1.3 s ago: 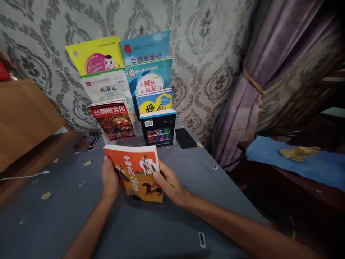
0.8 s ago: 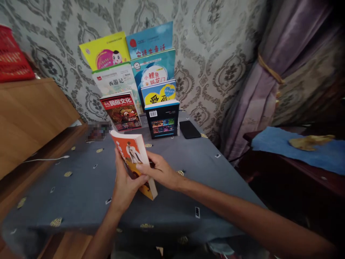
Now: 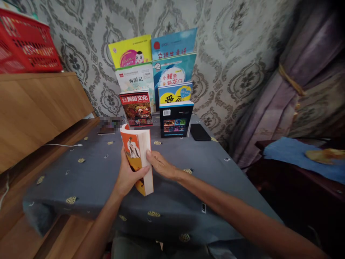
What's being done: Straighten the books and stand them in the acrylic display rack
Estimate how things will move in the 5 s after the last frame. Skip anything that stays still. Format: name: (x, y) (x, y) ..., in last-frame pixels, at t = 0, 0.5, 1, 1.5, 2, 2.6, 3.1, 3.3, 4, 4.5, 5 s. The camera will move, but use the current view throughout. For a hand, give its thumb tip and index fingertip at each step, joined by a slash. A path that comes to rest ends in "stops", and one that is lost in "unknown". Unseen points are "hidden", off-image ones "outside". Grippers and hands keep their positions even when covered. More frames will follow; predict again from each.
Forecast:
orange paperback with horse and figures: (137, 160) (141, 157) (151, 157) (149, 152) (148, 155) (143, 150) (139, 141) (139, 136) (136, 122) (135, 113) (137, 120)
left hand: (148, 165)/(131, 142) (152, 165)/(127, 143) (135, 147)/(138, 144) (136, 144)/(136, 144) (127, 144)/(134, 149) (121, 148)/(128, 154) (119, 137)/(125, 150) (121, 131)/(127, 144) (122, 116)/(130, 121) (119, 108)/(127, 110) (124, 114)/(130, 119)
right hand: (146, 151)/(130, 161) (135, 171)/(131, 158) (153, 165)/(145, 158) (149, 165)/(145, 157) unknown

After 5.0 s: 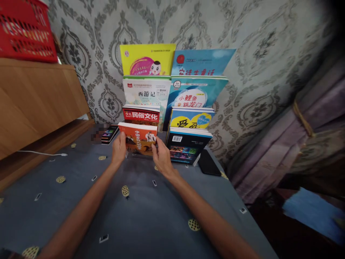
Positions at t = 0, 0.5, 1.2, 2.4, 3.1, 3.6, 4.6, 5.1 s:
black animal book with lion cover: (107, 134) (107, 134) (107, 134) (107, 134) (107, 134) (107, 134) (101, 139) (101, 141)
left hand: (123, 132)/(130, 136) (128, 133)/(129, 138) (128, 134)/(128, 135) (129, 134)/(127, 132) (128, 134)/(126, 130) (116, 142)/(116, 139) (114, 145)/(108, 142) (112, 150)/(109, 145)
right hand: (153, 145)/(151, 135) (157, 147)/(154, 144) (151, 149)/(155, 136) (151, 149)/(156, 134) (147, 149)/(141, 140) (147, 150)/(142, 146) stops

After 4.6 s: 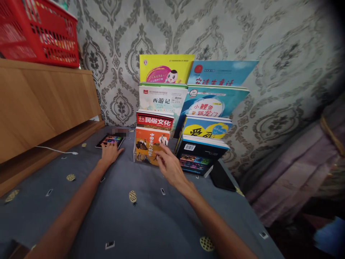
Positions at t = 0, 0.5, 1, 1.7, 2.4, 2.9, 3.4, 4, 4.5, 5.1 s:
black animal book with lion cover: (111, 141) (110, 142) (107, 151) (106, 169) (133, 186) (153, 201) (144, 231) (167, 240) (165, 240) (170, 241)
left hand: (122, 148)/(117, 144) (119, 152)/(117, 147) (116, 157)/(115, 160) (113, 161)/(109, 152) (126, 175)/(124, 166) (138, 180)/(138, 175) (150, 179)/(147, 175) (158, 176)/(161, 177) (159, 181)/(160, 182) (161, 189)/(163, 187)
right hand: (158, 157)/(152, 155) (158, 157)/(152, 155) (156, 157)/(152, 156) (155, 160)/(149, 158) (155, 184)/(149, 181) (166, 195)/(161, 189) outside (187, 200)/(184, 201) (156, 201)/(153, 197) (196, 210)/(188, 206)

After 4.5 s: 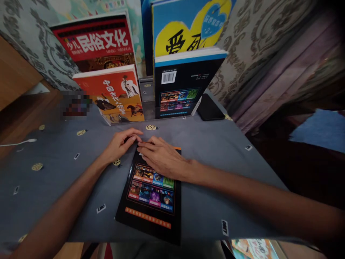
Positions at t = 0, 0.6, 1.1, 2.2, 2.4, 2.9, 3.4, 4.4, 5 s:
black animal book with lion cover: (152, 189) (152, 188) (160, 184) (173, 161) (170, 161) (174, 160) (167, 162) (165, 158) (169, 159)
left hand: (138, 136)/(142, 136) (143, 143)/(146, 141) (147, 219)/(156, 182) (197, 207)/(213, 204) (160, 149)/(166, 143) (154, 149)/(157, 139) (153, 144)/(157, 136) (153, 141)/(156, 135) (197, 198)/(192, 169)
right hand: (141, 156)/(138, 154) (184, 149)/(176, 149) (186, 146)/(176, 145) (187, 134)/(179, 123) (181, 144)/(171, 138) (174, 224)/(155, 211) (204, 214)/(189, 199) (179, 131)/(171, 128) (183, 126)/(172, 123)

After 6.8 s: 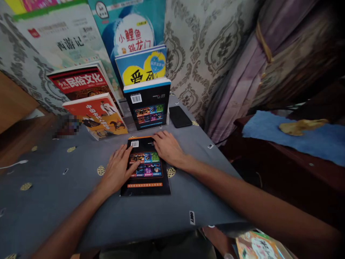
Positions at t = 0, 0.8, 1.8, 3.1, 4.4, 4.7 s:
black animal book with lion cover: (146, 166) (141, 162) (143, 169) (129, 175) (130, 172) (128, 170)
left hand: (138, 161)/(133, 147) (132, 154)/(132, 143) (114, 171)/(134, 162) (153, 173)/(146, 166) (153, 170)/(149, 166) (153, 178)/(150, 165)
right hand: (155, 141)/(152, 139) (151, 138)/(152, 124) (160, 151)/(147, 153) (158, 146)/(153, 146) (157, 149)/(158, 156) (155, 159)/(156, 162)

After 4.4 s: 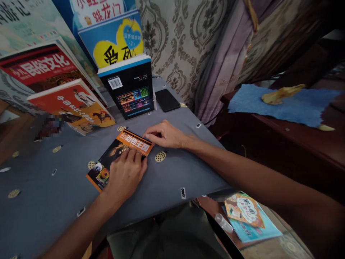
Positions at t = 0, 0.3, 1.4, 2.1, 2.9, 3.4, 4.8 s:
black animal book with lion cover: (120, 163) (118, 161) (112, 166) (109, 171) (120, 166) (110, 160) (119, 175)
left hand: (144, 157)/(140, 154) (145, 164)/(141, 153) (124, 192)/(127, 180) (123, 195)/(123, 181) (100, 150)/(101, 146) (83, 147)/(87, 138) (97, 194)/(107, 190)
right hand: (145, 136)/(147, 142) (144, 146)/(146, 149) (130, 156)/(122, 154) (130, 193)/(124, 194) (123, 151)/(123, 138) (118, 141)/(121, 141) (140, 163)/(125, 169)

